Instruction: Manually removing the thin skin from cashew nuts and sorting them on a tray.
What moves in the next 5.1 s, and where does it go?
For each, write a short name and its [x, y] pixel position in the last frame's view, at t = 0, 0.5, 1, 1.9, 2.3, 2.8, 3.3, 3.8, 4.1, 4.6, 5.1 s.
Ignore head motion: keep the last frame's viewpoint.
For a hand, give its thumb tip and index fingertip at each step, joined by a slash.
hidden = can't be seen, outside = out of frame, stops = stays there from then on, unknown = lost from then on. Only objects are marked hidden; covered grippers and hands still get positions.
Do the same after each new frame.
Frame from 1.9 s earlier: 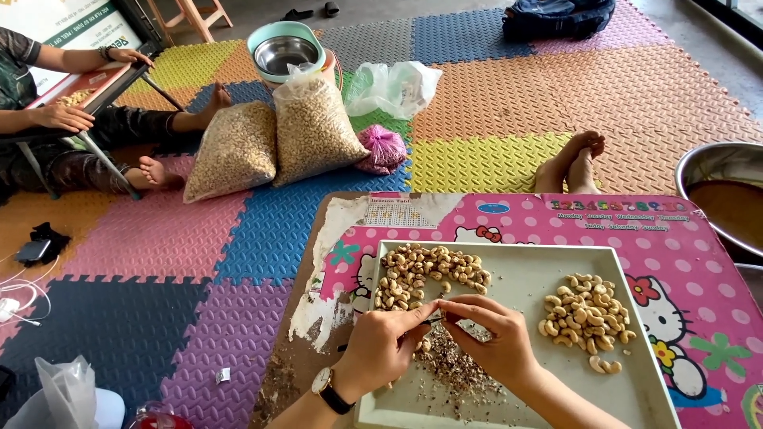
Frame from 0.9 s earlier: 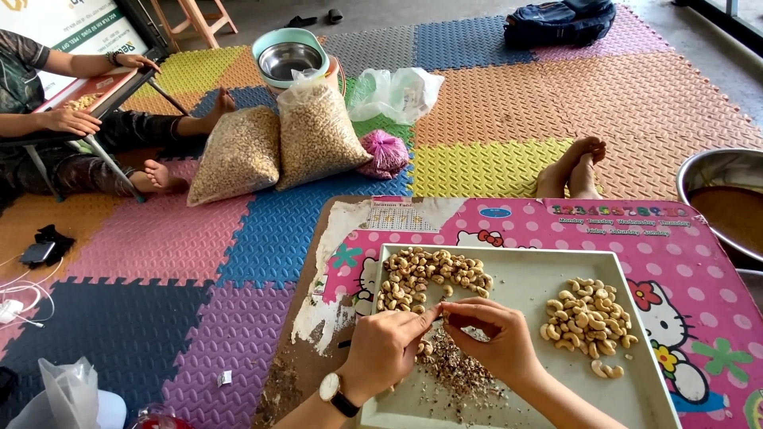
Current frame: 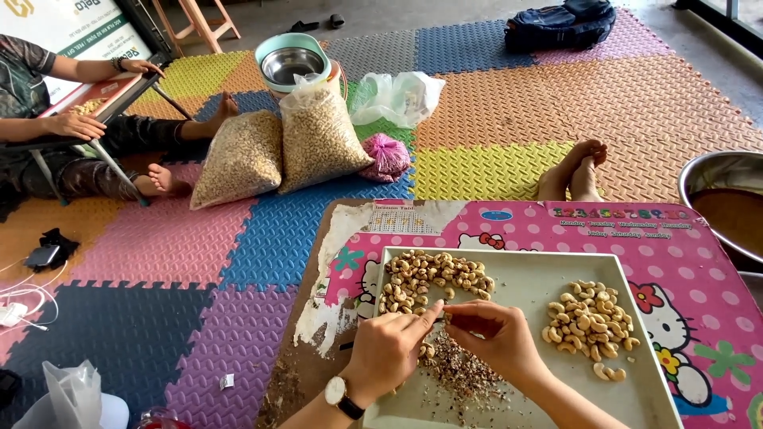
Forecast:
left hand: [417, 329]/[437, 300] [428, 329]/[439, 298] [424, 329]/[436, 300] [420, 328]/[443, 306] [426, 328]/[447, 310] [426, 331]/[441, 304] [431, 339]/[449, 308] [429, 337]/[451, 312] stops

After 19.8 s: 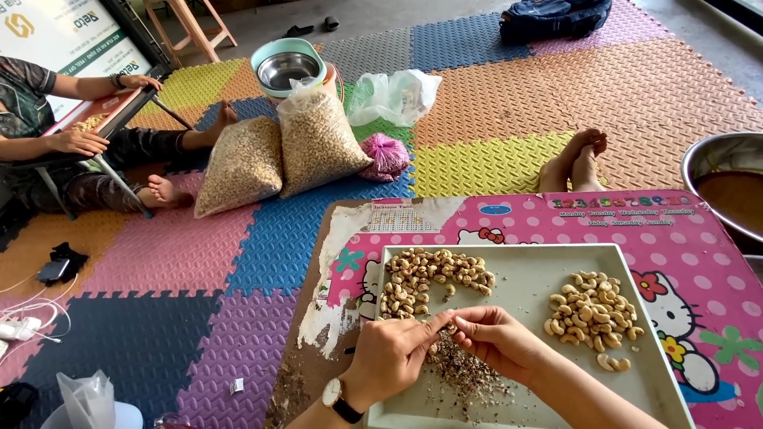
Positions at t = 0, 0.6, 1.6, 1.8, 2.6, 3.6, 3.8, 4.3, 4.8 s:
right hand: [463, 325]/[448, 318] [461, 325]/[447, 315] [461, 324]/[452, 320] [462, 323]/[452, 319] [463, 320]/[455, 314] [458, 322]/[452, 305] stops

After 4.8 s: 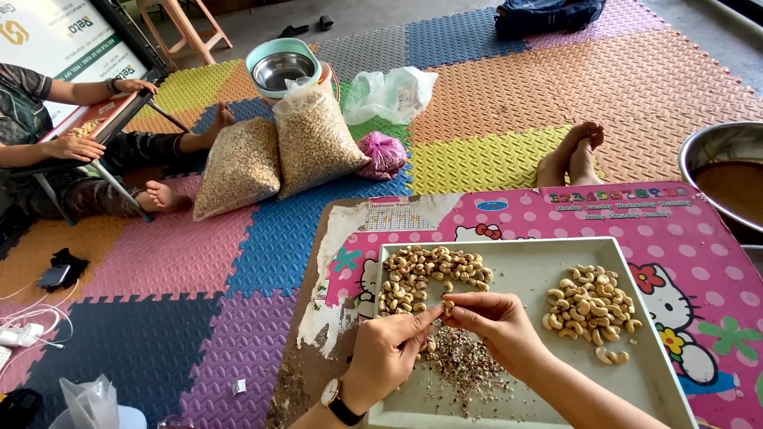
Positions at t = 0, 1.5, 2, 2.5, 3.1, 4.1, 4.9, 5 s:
right hand: [460, 316]/[451, 297] [457, 329]/[447, 307] [454, 331]/[445, 312] [455, 333]/[446, 314] [453, 334]/[443, 313] [449, 334]/[440, 316] [455, 326]/[444, 311] [456, 326]/[445, 311]

